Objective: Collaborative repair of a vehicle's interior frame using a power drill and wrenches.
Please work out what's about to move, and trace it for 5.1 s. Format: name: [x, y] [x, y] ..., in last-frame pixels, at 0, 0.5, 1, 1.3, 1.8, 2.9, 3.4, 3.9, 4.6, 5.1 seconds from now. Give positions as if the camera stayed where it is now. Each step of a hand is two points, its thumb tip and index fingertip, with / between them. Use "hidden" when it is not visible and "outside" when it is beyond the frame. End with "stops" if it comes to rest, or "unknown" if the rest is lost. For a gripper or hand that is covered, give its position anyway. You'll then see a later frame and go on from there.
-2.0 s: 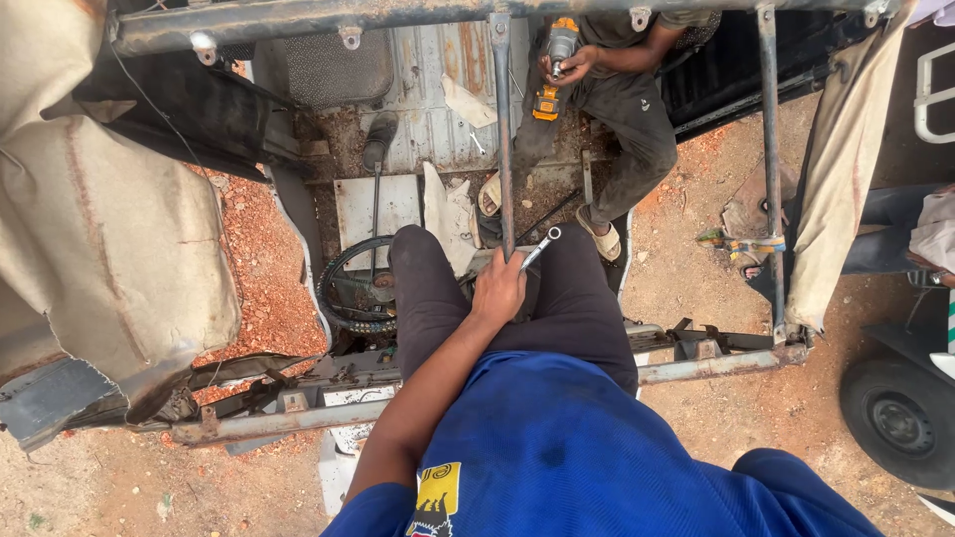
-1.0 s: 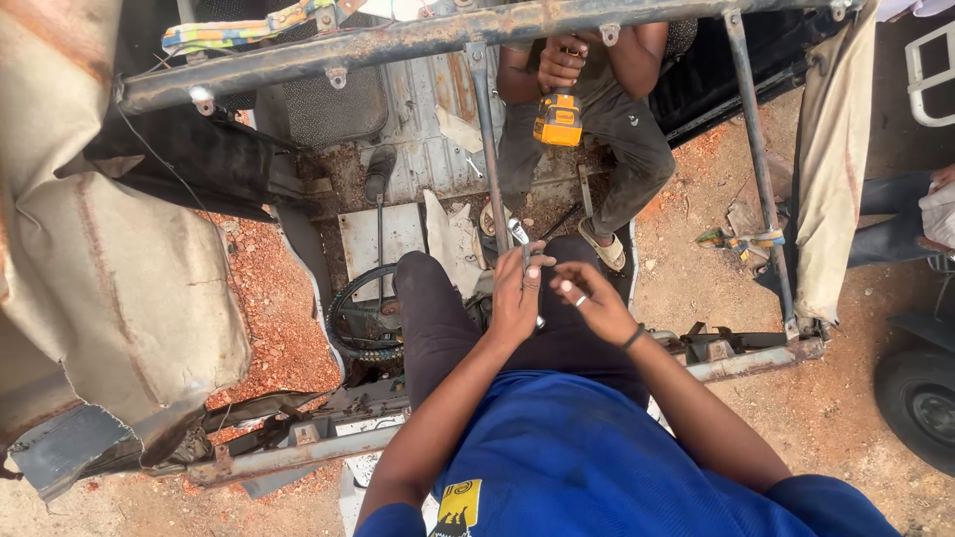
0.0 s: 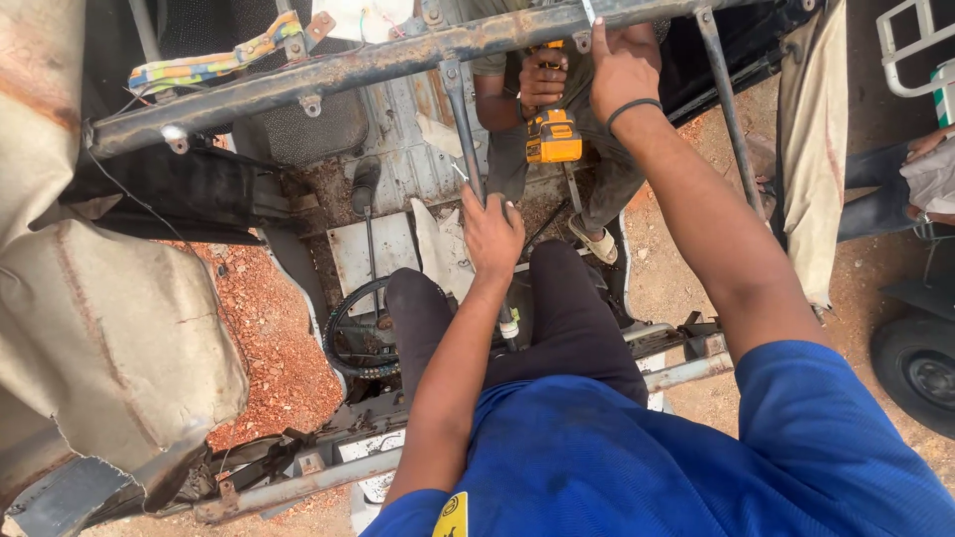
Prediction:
silver offset ring wrench: [592, 19] hidden hidden hidden hidden [559, 70] [523, 91] [513, 40] hidden hidden
right hand: [611, 74]/[605, 12] [592, 74]/[602, 6] [574, 66]/[587, 34] [600, 60]/[601, 24] [628, 42]/[621, 33] [554, 41]/[554, 47] [526, 130]/[500, 69] [508, 58]/[527, 59] [512, 43]/[492, 25] [500, 58]/[482, 33]

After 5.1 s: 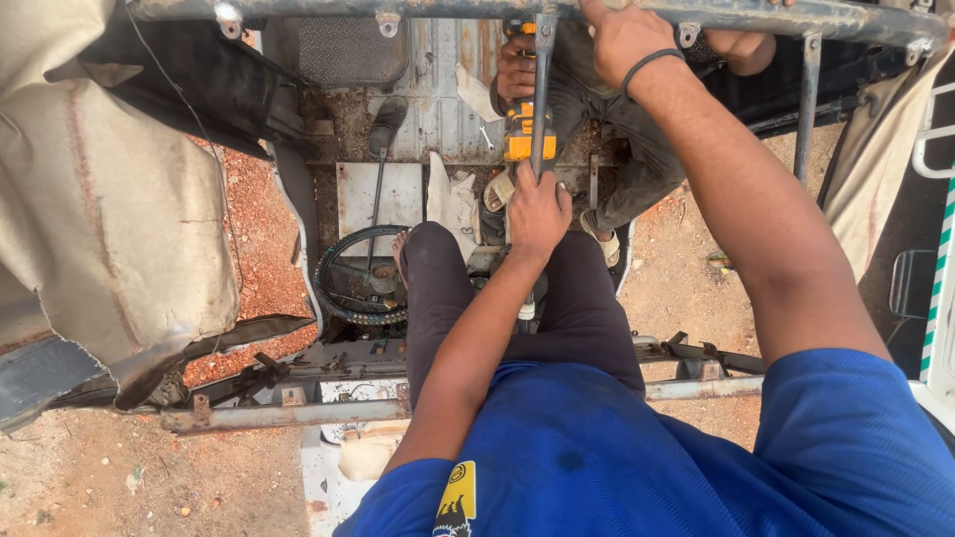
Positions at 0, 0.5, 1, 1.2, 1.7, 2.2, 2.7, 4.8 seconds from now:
left hand: [561, 188]/[550, 183] [562, 188]/[550, 182] [563, 188]/[550, 183] [562, 188]/[550, 182] [561, 187]/[549, 182] [560, 187]/[548, 180] [567, 204]/[565, 181] [560, 249]/[563, 236]

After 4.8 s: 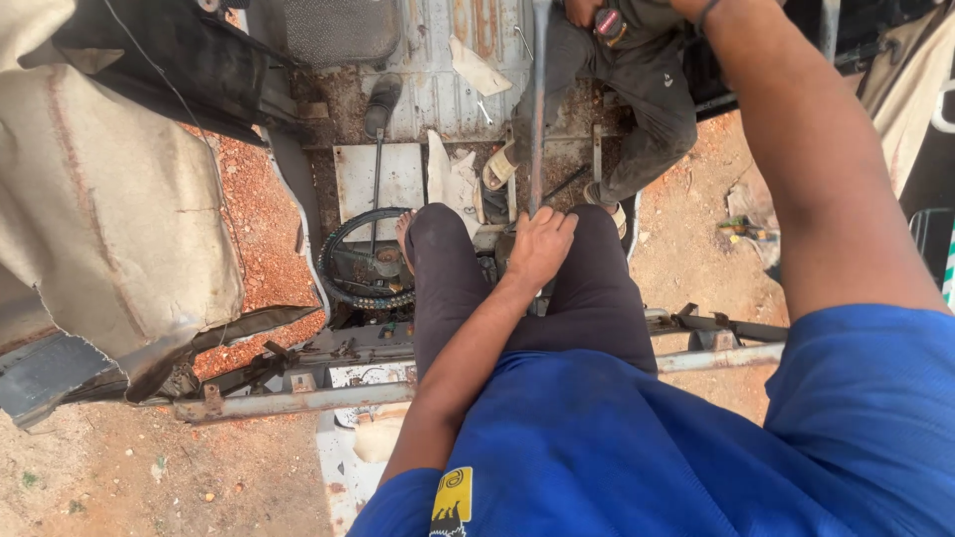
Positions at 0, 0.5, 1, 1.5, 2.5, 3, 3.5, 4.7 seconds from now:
silver offset ring wrench: hidden [576, 138] [565, 219] [578, 194] [518, 253] [591, 219] [816, 124] hidden
left hand: [577, 242]/[580, 230] [577, 244]/[579, 235] [559, 235]/[541, 208] [554, 252]/[544, 248] [534, 263]/[531, 260] [550, 137]/[538, 109] outside outside

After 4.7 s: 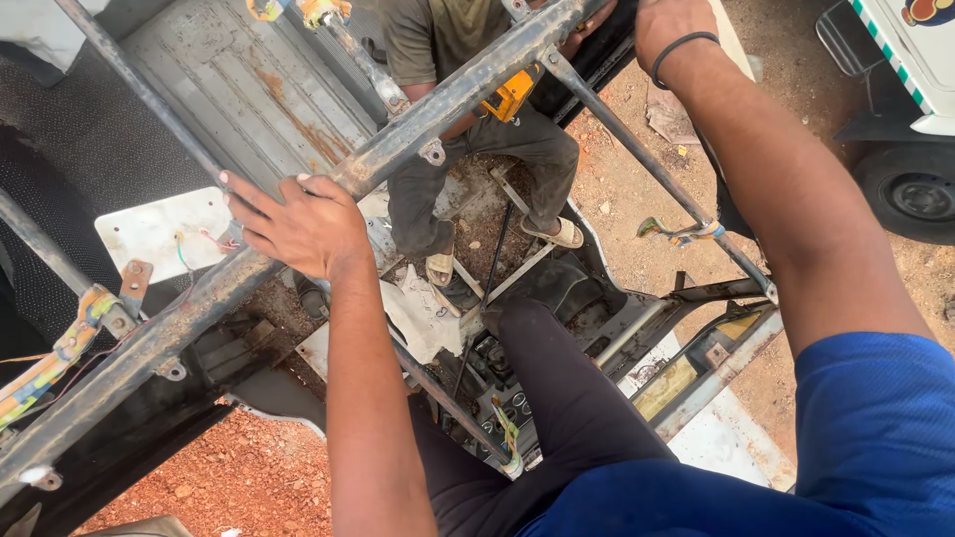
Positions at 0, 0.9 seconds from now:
right hand: [651, 29]/[654, 12] [669, 21]/[672, 20]

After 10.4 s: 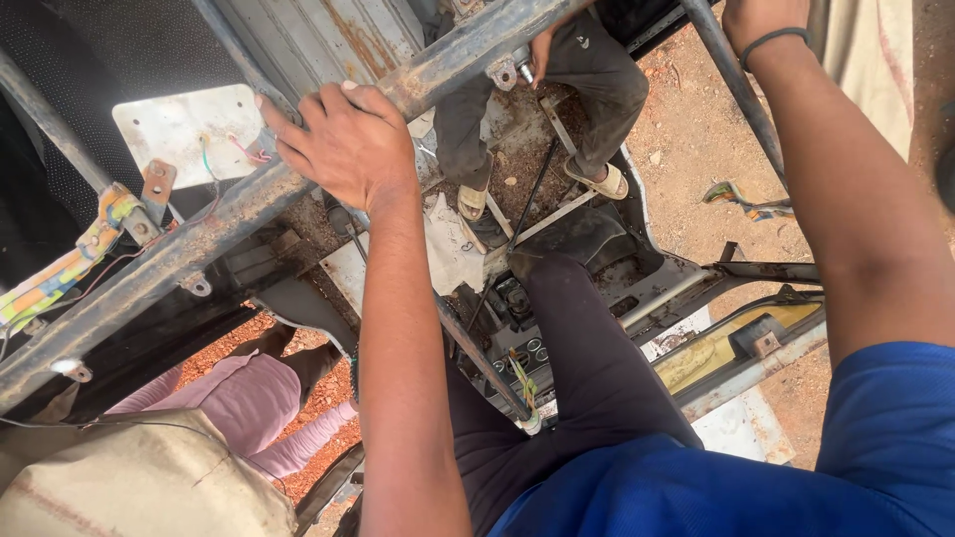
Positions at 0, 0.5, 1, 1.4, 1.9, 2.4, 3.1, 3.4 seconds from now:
silver offset ring wrench: hidden [766, 28] outside outside outside outside outside outside

